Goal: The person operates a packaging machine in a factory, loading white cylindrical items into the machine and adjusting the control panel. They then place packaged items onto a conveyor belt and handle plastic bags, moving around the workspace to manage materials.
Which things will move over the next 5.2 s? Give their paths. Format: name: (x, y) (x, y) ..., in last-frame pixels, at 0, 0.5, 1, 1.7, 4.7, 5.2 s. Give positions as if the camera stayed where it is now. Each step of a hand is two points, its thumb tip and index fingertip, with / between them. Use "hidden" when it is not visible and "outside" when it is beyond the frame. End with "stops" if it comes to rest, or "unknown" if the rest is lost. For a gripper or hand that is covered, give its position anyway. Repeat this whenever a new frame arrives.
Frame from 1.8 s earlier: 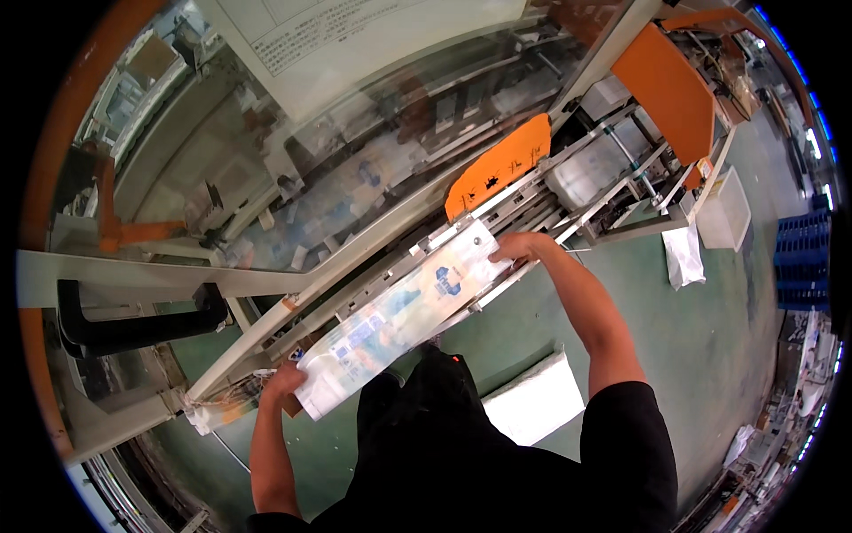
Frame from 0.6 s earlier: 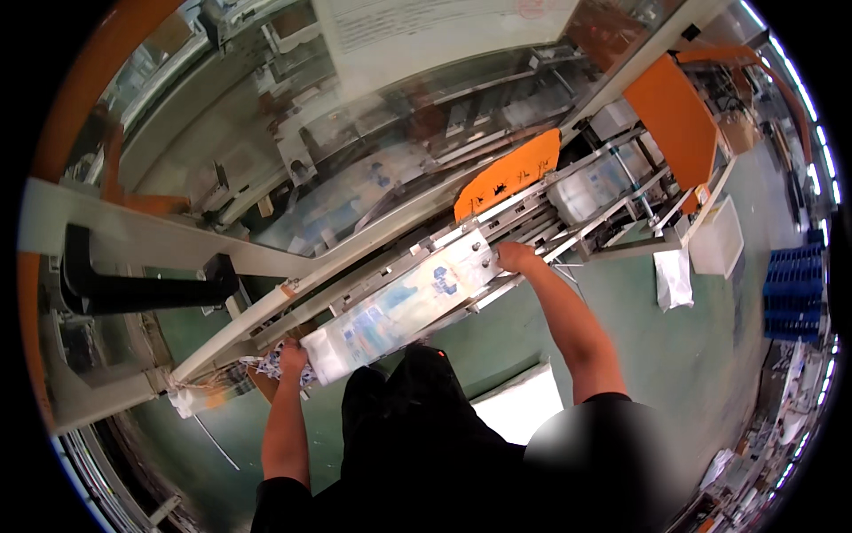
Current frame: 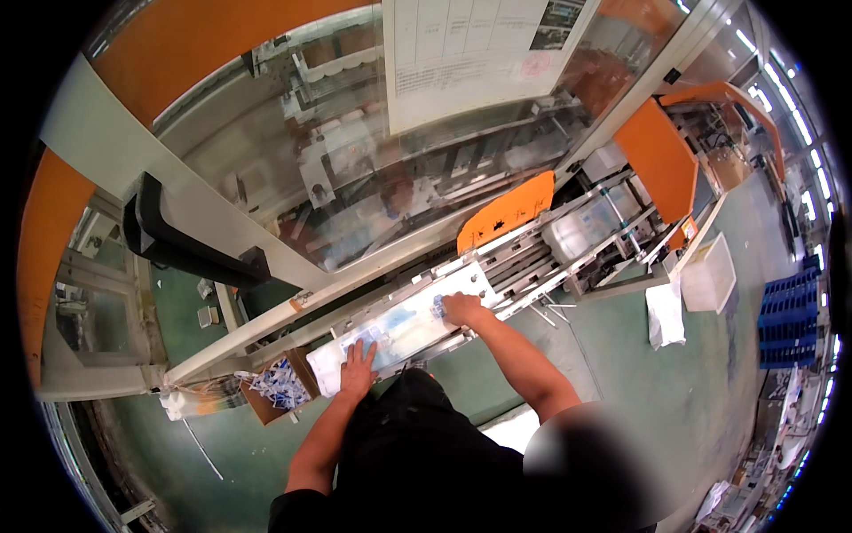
orange hinged flap with black writing: (507, 212) (509, 206) (525, 235) (532, 249) (517, 257) (517, 257)
left hand: (378, 377)/(374, 346) (350, 387)/(332, 369) (341, 393)/(332, 388) (310, 420)/(311, 418) unknown
right hand: (450, 316)/(450, 308) (480, 235)/(470, 223) (502, 260)/(500, 251) (514, 286)/(518, 284) (366, 417)/(369, 418) (303, 436)/(304, 428)

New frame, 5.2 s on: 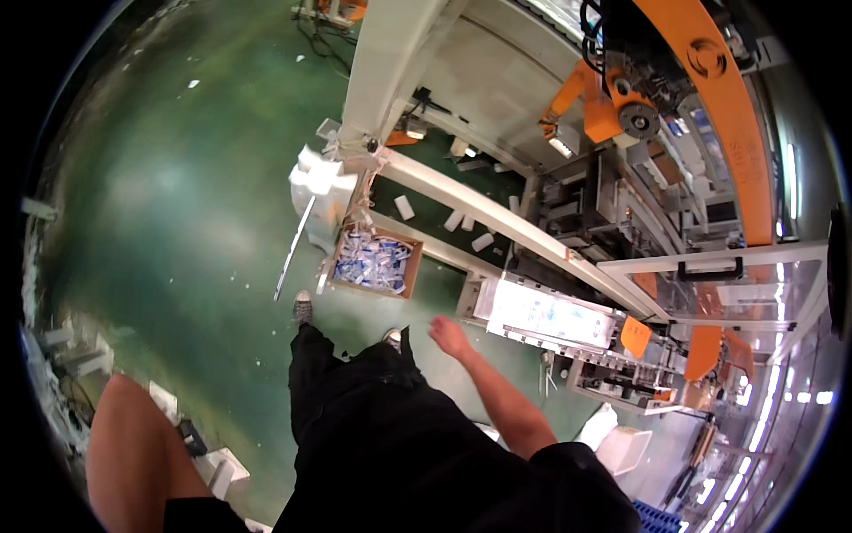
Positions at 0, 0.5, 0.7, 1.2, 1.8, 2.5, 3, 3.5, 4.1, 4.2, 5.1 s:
stack of printed plastic bags: hidden hidden hidden (316, 198) (299, 233) (300, 354) (415, 405) (547, 426) (622, 408) (631, 404) (657, 350)
orange hinged flap with black writing: (635, 337) (635, 337) (635, 337) (635, 337) (635, 337) (635, 337) (635, 337) (635, 337) (650, 317) stops
right hand: (429, 331)/(432, 325) (335, 208)/(336, 189) (336, 206)/(335, 188) (334, 213)/(337, 193) (316, 250)/(314, 229) (307, 369)/(309, 356) (402, 426)/(414, 421) (535, 441)/(542, 440) (621, 442)/(627, 437) (632, 438)/(637, 432) (744, 350)/(741, 334)

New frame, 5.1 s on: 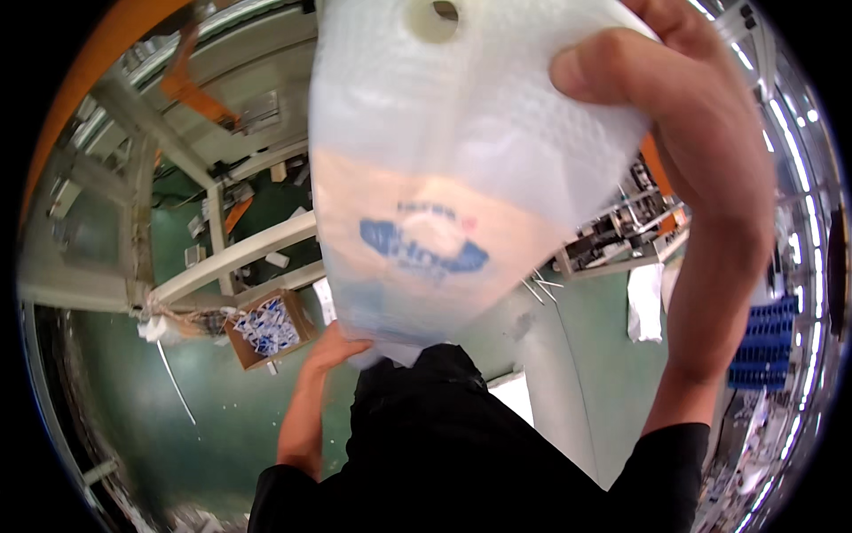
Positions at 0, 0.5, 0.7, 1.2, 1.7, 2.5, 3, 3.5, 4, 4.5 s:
stack of printed plastic bags: (423, 266) (406, 261) (405, 263) (404, 264) (402, 265) (408, 261) (422, 283) (375, 278) (394, 248) (394, 248)
left hand: (367, 344)/(367, 325) (302, 305)/(306, 299) (308, 298)/(310, 296) (306, 302)/(303, 299) (311, 298)/(308, 297) (296, 300)/(294, 292) (444, 243)/(452, 225) (389, 238)/(393, 225) (437, 191)/(437, 172) (492, 128)/(484, 110)
right hand: (566, 80)/(524, 50) (499, 222)/(499, 224) (492, 233)/(495, 235) (490, 232)/(487, 238) (486, 232)/(489, 239) (505, 233)/(506, 229) (480, 370)/(478, 370) (503, 419)/(498, 421) (507, 408)/(503, 409) (497, 381)/(494, 381)

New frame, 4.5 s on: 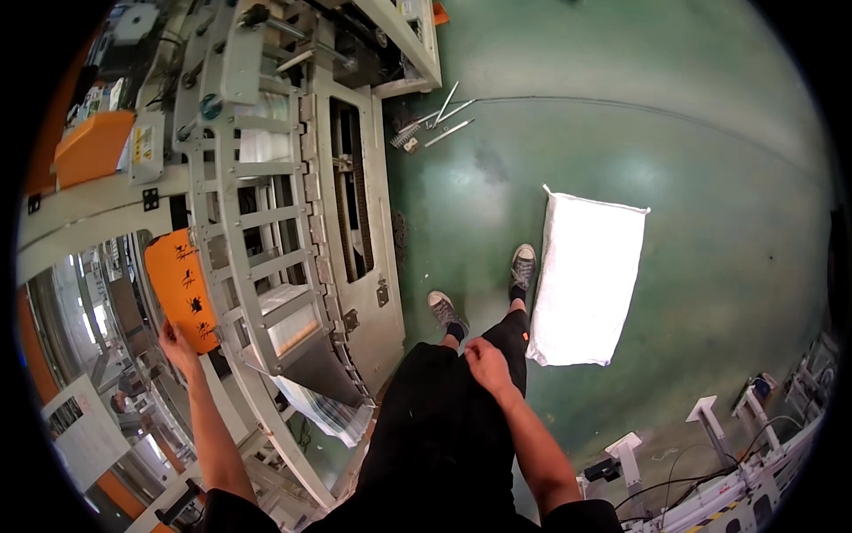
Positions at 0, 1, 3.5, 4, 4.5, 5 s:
orange hinged flap with black writing: (182, 289) hidden (228, 286) stops
left hand: (176, 322)/(167, 319) (360, 180)/(350, 182) (483, 299)/(464, 286) (432, 368)/(425, 360) (460, 443)/(458, 440) (484, 435)/(481, 434)
right hand: (471, 348)/(473, 346) (525, 303)/(526, 301) (524, 307)/(533, 305) (581, 271)/(583, 266) (539, 349)/(547, 346) (493, 280)/(496, 277)

